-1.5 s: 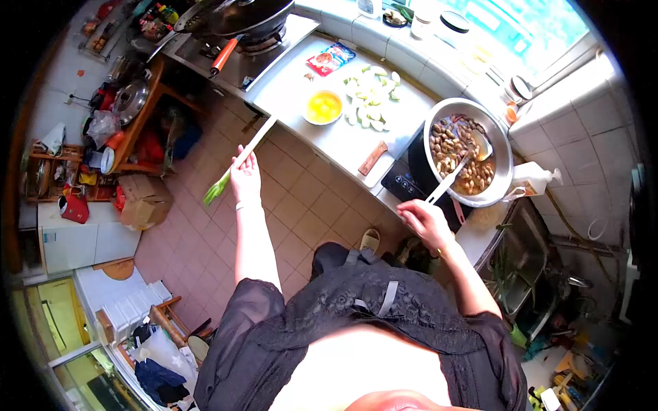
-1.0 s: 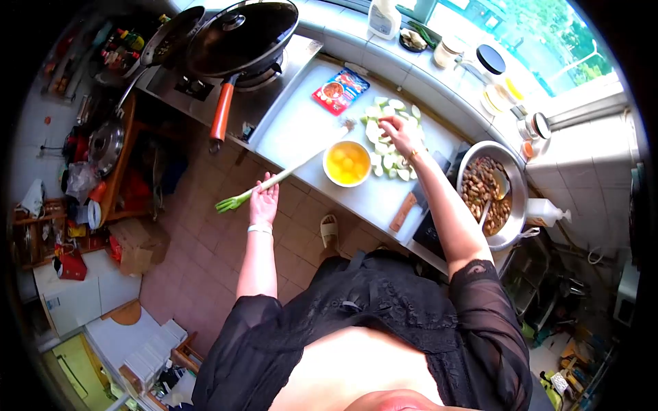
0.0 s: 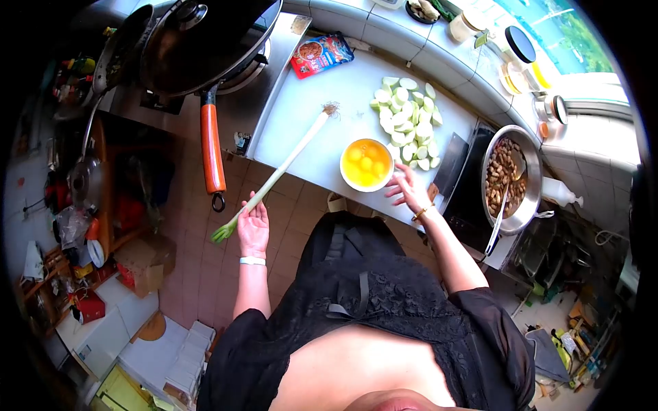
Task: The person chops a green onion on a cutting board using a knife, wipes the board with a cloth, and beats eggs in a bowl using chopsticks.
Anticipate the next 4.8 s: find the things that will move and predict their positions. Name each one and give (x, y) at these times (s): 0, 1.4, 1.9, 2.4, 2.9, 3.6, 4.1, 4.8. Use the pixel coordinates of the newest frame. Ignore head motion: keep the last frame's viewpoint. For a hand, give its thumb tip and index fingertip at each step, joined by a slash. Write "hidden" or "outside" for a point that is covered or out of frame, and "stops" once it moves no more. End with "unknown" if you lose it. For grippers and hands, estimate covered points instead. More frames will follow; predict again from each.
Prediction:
long green onion: (280, 171) (297, 197) (337, 191) (361, 198) (352, 194) (336, 199) (309, 198) (345, 185)
white bowl of eggs: (366, 165) (362, 66) stops
cleaver with wooden handle: (448, 173) (448, 173) (446, 173) (464, 193) (433, 213) (449, 196) (456, 137) (451, 155)
green onion root end: hidden hidden hidden hidden hidden (437, 200) (437, 200) (459, 235)
left hand: (248, 208)/(247, 200) (250, 239)/(251, 229) (277, 200)/(282, 192) (312, 190)/(317, 184) (316, 187)/(320, 180) (296, 195)/(300, 189) (262, 208)/(267, 201) (288, 189)/(295, 185)
right hand: (396, 172)/(398, 163) (386, 77)/(387, 78) (421, 205)/(440, 199) (458, 231)/(471, 218) (433, 257)/(443, 245) (442, 238)/(452, 229) (450, 169)/(461, 160) (459, 241)/(463, 236)

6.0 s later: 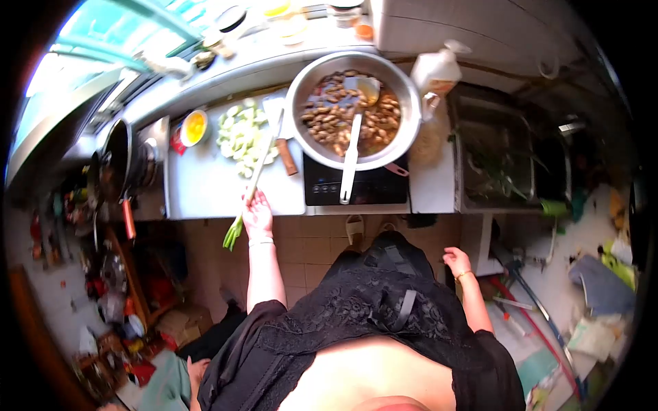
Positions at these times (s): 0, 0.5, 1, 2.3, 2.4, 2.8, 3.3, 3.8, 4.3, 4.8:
long green onion: (256, 177) (277, 152) (268, 159) stops
teal cloth: hidden (581, 204) (581, 204) (573, 268) (544, 293) (338, 319) (221, 272) (191, 172) (196, 169) (191, 177)
left hand: (245, 199)/(246, 194) (271, 169)/(277, 162) (286, 216)/(285, 213) (513, 242)/(510, 226) (501, 248)/(505, 235) (341, 292)/(359, 283) (262, 328)/(265, 319) (244, 303)/(248, 297) (209, 281)/(213, 276) (195, 278)/(200, 274)
right hand: (446, 257)/(447, 250) (467, 280)/(469, 277) (550, 224)/(546, 224) (603, 285)/(602, 274) (579, 304)/(571, 295) (356, 314)/(338, 306) (227, 249)/(221, 239) (209, 173)/(197, 160) (209, 162)/(208, 159) (204, 174)/(200, 162)

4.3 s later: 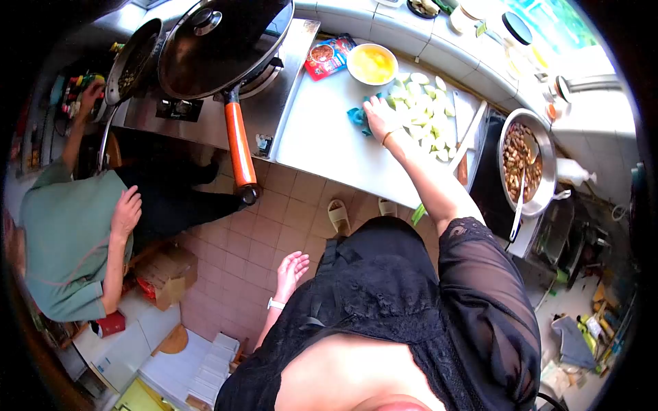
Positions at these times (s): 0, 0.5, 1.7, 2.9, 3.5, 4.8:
teal cloth: (362, 116) (366, 126) (332, 128) (448, 186) (473, 257) (520, 240)
left hand: (297, 259)/(301, 253) (273, 250)/(278, 245) (267, 257)/(271, 252) (280, 232)/(283, 229) (298, 228)/(301, 224) (448, 196)/(444, 180)
right hand: (371, 115)/(369, 110) (369, 128)/(368, 110) (349, 144)/(340, 135) (450, 194)/(452, 188) (472, 262)/(480, 253) (533, 253)/(538, 247)

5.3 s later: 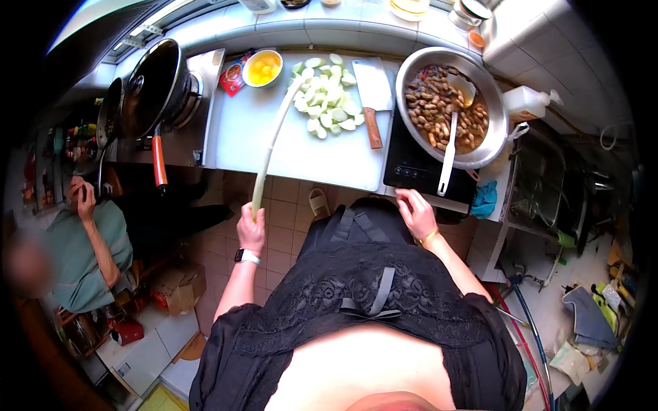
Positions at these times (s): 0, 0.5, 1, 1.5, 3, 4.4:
long green onion: (270, 144) (247, 141) (240, 139) (250, 139) (249, 147) (239, 120)
cleaver with wooden handle: (372, 98) (372, 91) (355, 94) (335, 121) (279, 142) (314, 144)
left hand: (263, 208)/(257, 201) (224, 181)/(222, 167) (229, 158)/(227, 145) (231, 148)/(234, 140) (250, 151)/(253, 144) (286, 150)/(291, 144)
right hand: (402, 202)/(401, 192) (371, 133)/(377, 108) (344, 139)/(356, 115) (331, 158)/(338, 148) (288, 170)/(292, 162) (330, 169)/(335, 160)

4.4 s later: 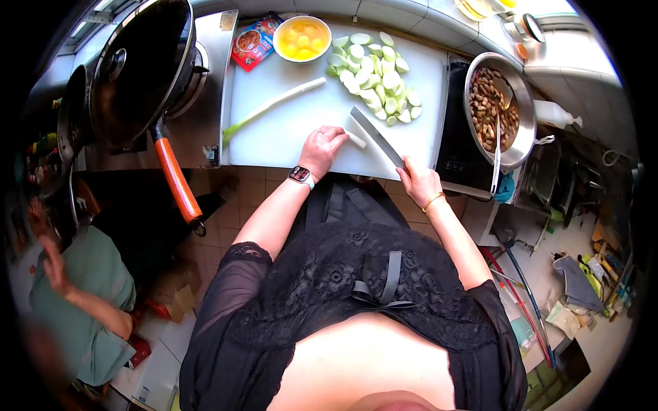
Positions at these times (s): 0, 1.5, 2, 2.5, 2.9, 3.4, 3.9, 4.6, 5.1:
cleaver with wooden handle: (377, 139) (358, 133) (352, 130) (347, 123) (350, 135) (338, 128) (361, 126) (341, 126) (376, 124)
right hand: (400, 170)/(404, 159) (390, 156)/(396, 151) (384, 153)/(390, 149) (376, 147)/(382, 144) (380, 160)/(385, 156) (369, 158)/(372, 156) (390, 154)/(392, 148) (374, 152)/(376, 149) (399, 156)/(401, 151)

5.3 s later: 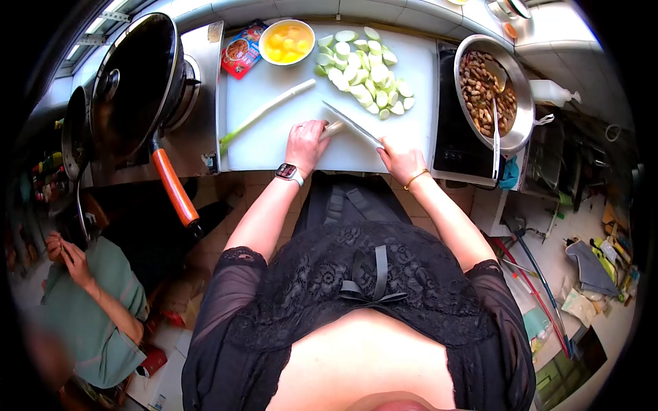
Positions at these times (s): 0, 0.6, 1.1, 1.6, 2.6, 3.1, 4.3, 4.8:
cleaver with wooden handle: (354, 124) (346, 131) (335, 125) (339, 126) (333, 131) (330, 130) (324, 124) (319, 133)
short white onion piece: (333, 127) (328, 129) (324, 127) (324, 126) (324, 132) (323, 132) (319, 137) (314, 138)
left hand: (329, 138)/(329, 127) (324, 137)/(322, 135) (323, 137)/(321, 135) (322, 136)/(320, 134) (320, 141)/(318, 139) (320, 141)/(318, 139) (312, 147)/(315, 144) (310, 148)/(313, 145)
right hand: (383, 150)/(385, 143) (382, 156)/(375, 144) (372, 146)/(367, 139) (373, 153)/(367, 144) (366, 155)/(360, 148) (364, 154)/(361, 146) (356, 148)/(353, 141) (352, 155)/(350, 149)

